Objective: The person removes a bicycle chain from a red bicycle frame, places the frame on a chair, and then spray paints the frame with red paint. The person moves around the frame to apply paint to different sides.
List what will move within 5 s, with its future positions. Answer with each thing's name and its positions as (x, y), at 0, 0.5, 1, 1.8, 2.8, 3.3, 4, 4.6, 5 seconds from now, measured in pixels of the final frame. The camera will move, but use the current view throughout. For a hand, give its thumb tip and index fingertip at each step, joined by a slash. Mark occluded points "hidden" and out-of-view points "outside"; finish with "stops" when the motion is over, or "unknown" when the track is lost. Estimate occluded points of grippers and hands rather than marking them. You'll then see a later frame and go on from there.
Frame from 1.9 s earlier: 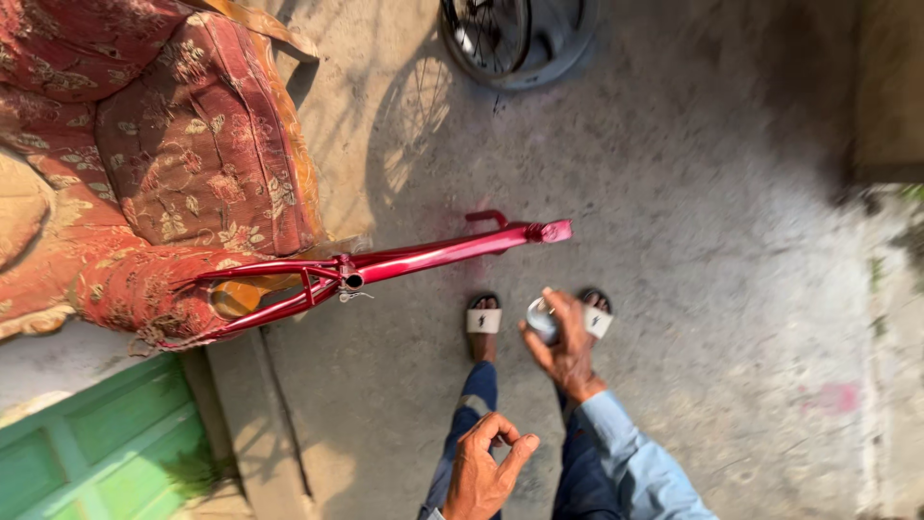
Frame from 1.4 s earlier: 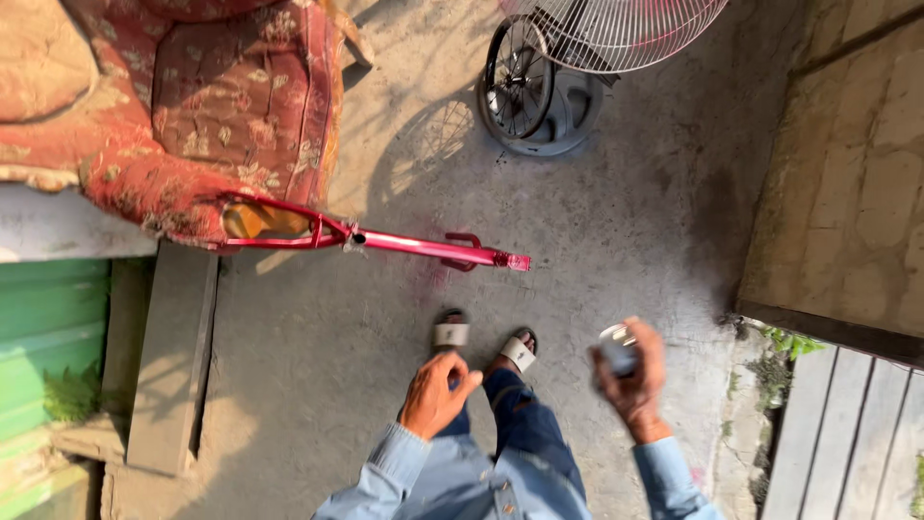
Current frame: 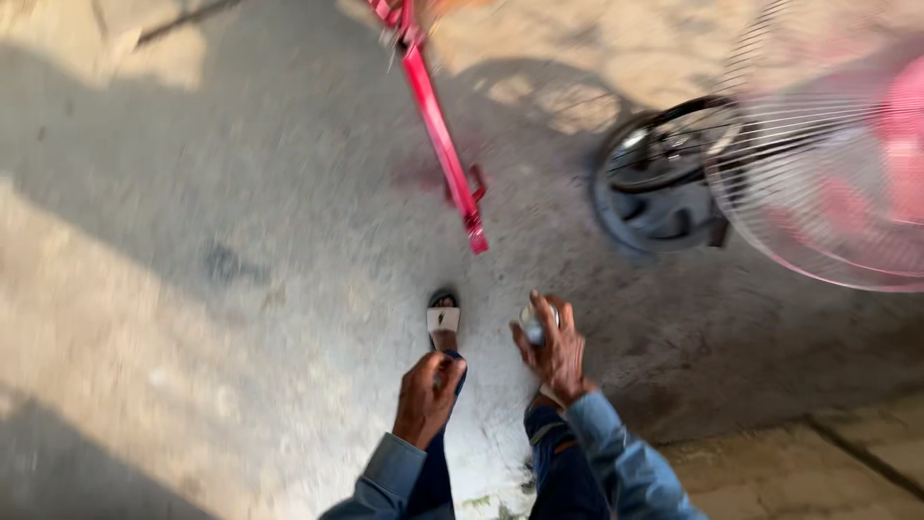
white spray paint can: (537, 321) (501, 267) (490, 276) (500, 286) (492, 265) (484, 269) (487, 290) (502, 285) (487, 278)
left hand: (463, 363)/(452, 373) (455, 419)/(447, 431) (436, 416)/(430, 429) (448, 384)/(443, 394) (449, 406)/(444, 415) (443, 398)/(439, 407) (436, 398)/(435, 408) (446, 389)/(441, 399) (451, 354)/(444, 365)
right hand: (508, 319)/(530, 281) (480, 268)/(487, 240) (472, 278)/(478, 252) (486, 287)/(489, 264) (479, 270)/(483, 248) (475, 275)/(474, 254) (477, 291)/(476, 268) (489, 286)/(491, 262) (474, 279)/(478, 253)

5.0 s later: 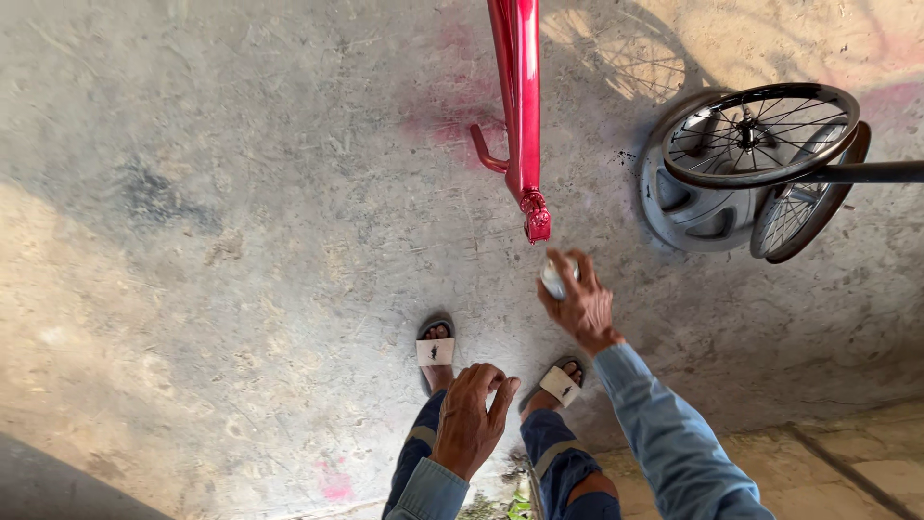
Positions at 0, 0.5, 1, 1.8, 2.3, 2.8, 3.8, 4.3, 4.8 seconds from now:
white spray paint can: (559, 279) (595, 400) (695, 404) (923, 419) outside outside (411, 297) outside outside
left hand: (515, 383)/(499, 393) (494, 417)/(470, 433) (565, 411)/(537, 428) (730, 449)/(691, 449) (745, 448)/(706, 446) (751, 449)/(704, 449) (132, 348)/(137, 359) outside outside
right hand: (537, 277)/(551, 244) (558, 397)/(586, 356) (650, 402)/(690, 352) (876, 418)/(903, 347) outside outside (335, 300)/(416, 170) outside outside

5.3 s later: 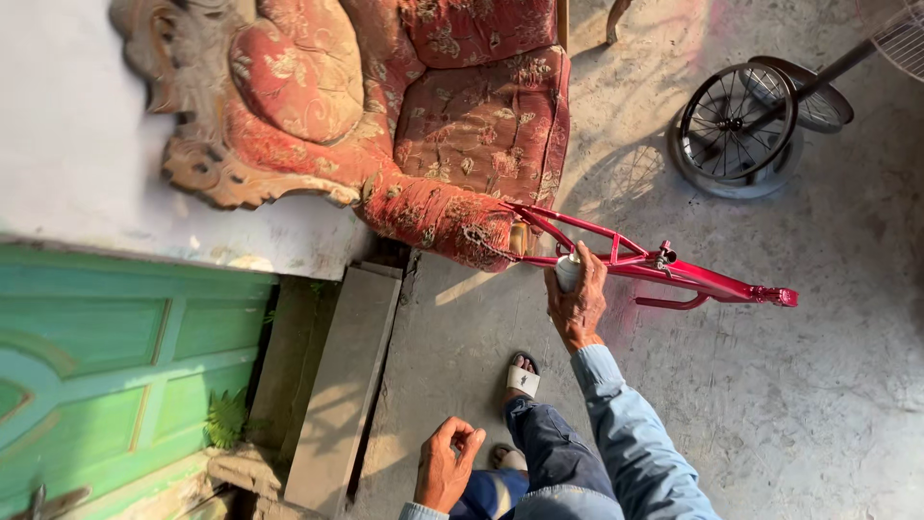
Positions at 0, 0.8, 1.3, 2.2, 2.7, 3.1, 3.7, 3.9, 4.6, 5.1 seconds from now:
white spray paint can: (570, 272) (546, 268) (531, 296) (649, 336) (681, 406) (696, 519) outside outside outside outside
left hand: (480, 432)/(468, 438) (453, 385)/(441, 388) (457, 395)/(443, 397) (577, 378)/(562, 310) (593, 445)/(610, 350) outside/(657, 445) outside outside outside outside
right hand: (548, 272)/(584, 244) (530, 259)/(564, 236) (521, 289)/(550, 269) (634, 323)/(699, 294) (648, 387)/(749, 377) (664, 490)/(777, 513) outside outside outside outside

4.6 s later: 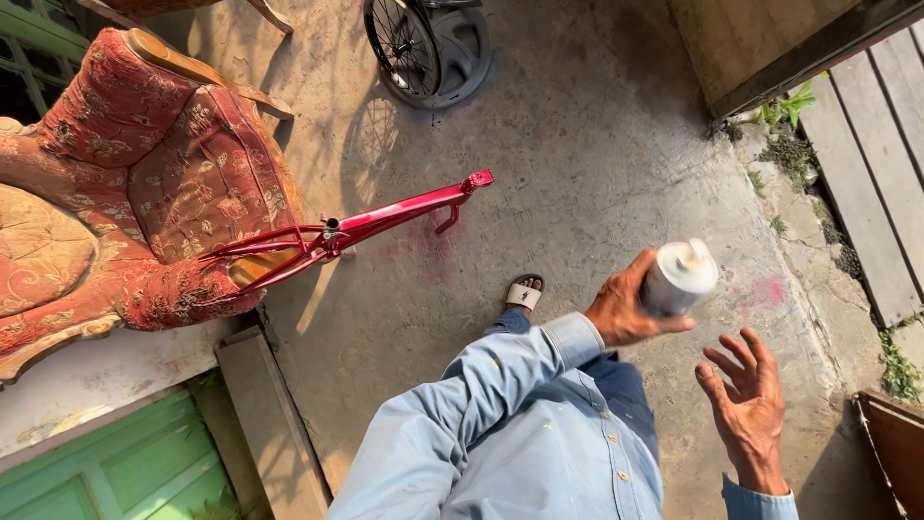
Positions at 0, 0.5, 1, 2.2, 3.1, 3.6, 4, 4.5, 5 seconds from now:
white spray paint can: (677, 280) (729, 250) (570, 326) (462, 264) (464, 238) (470, 229) (466, 239) (471, 218) (474, 232)
left hand: (690, 329)/(675, 257) (758, 280)/(711, 227) (577, 358)/(545, 307) (444, 351)/(433, 325) (454, 339)/(450, 332) (457, 335)/(453, 326) stops
right hand: (696, 366)/(744, 322) (740, 284)/(765, 209) (555, 341)/(578, 294) (455, 263)/(458, 253) (462, 236)/(455, 227) (469, 227)/(458, 220) (465, 241)/(453, 229) (469, 222)/(457, 210) (470, 234)/(462, 222)

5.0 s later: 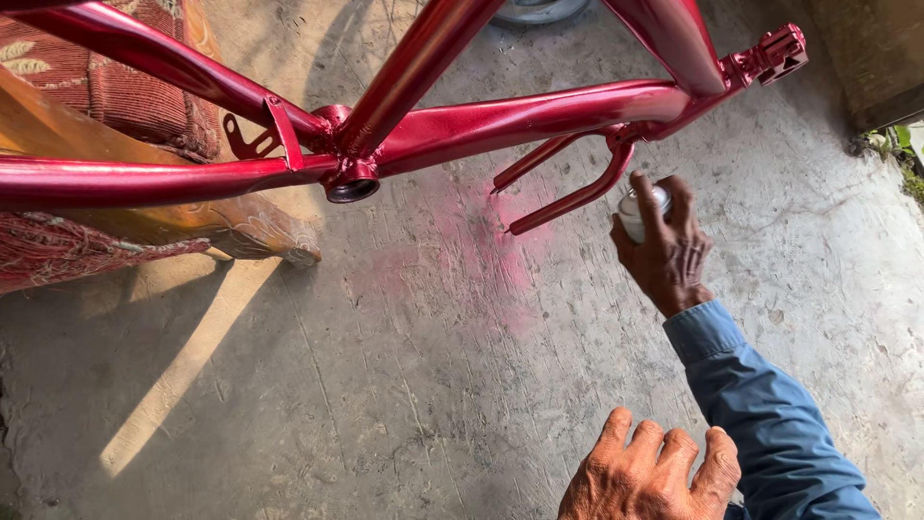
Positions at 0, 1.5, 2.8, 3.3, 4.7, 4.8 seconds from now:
white spray paint can: (642, 212) (530, 217) (527, 279) (522, 284) (428, 297) (431, 297)
left hand: (711, 471)/(706, 436) (698, 464)/(699, 439) (701, 476)/(698, 447) (656, 448)/(659, 423) (422, 338)/(410, 345) (353, 312)/(353, 343)
right hand: (611, 224)/(627, 185) (515, 223)/(519, 188) (520, 281)/(522, 256) (494, 289)/(525, 251) (392, 317)/(430, 257) (386, 312)/(432, 253)

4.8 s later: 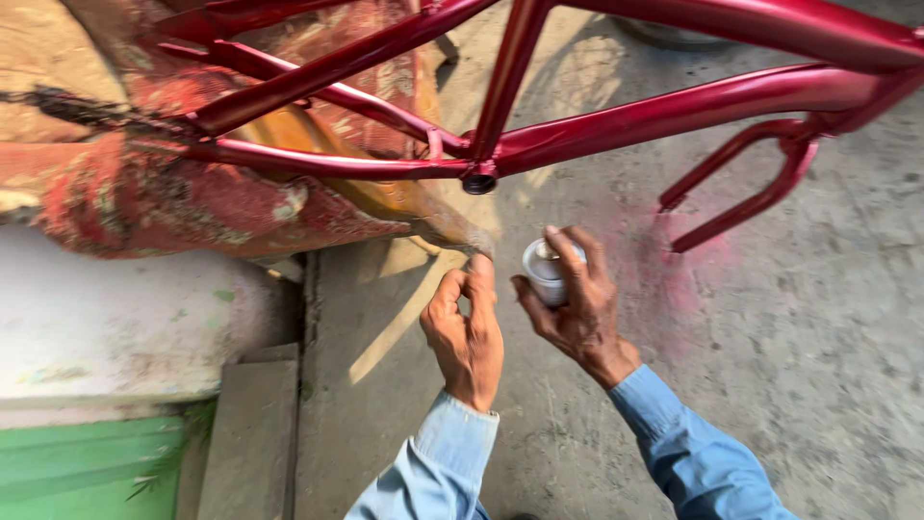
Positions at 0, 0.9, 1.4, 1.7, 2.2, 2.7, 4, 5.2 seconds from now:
white spray paint can: (553, 270) (498, 283) (520, 288) (543, 287) (363, 266) (297, 224) (412, 248) (575, 244)
left hand: (483, 263)/(485, 290) (448, 272)/(464, 288) (480, 277)/(500, 290) (500, 269)/(512, 279) (277, 377)/(308, 327) (334, 424)/(319, 365) (520, 416)/(495, 348) (619, 388)/(608, 345)
right hand: (520, 281)/(551, 230) (469, 294)/(502, 242) (506, 289)/(531, 246) (522, 285)/(552, 251) (348, 294)/(317, 242) (298, 246)/(217, 189) (420, 296)/(365, 215) (538, 264)/(564, 195)

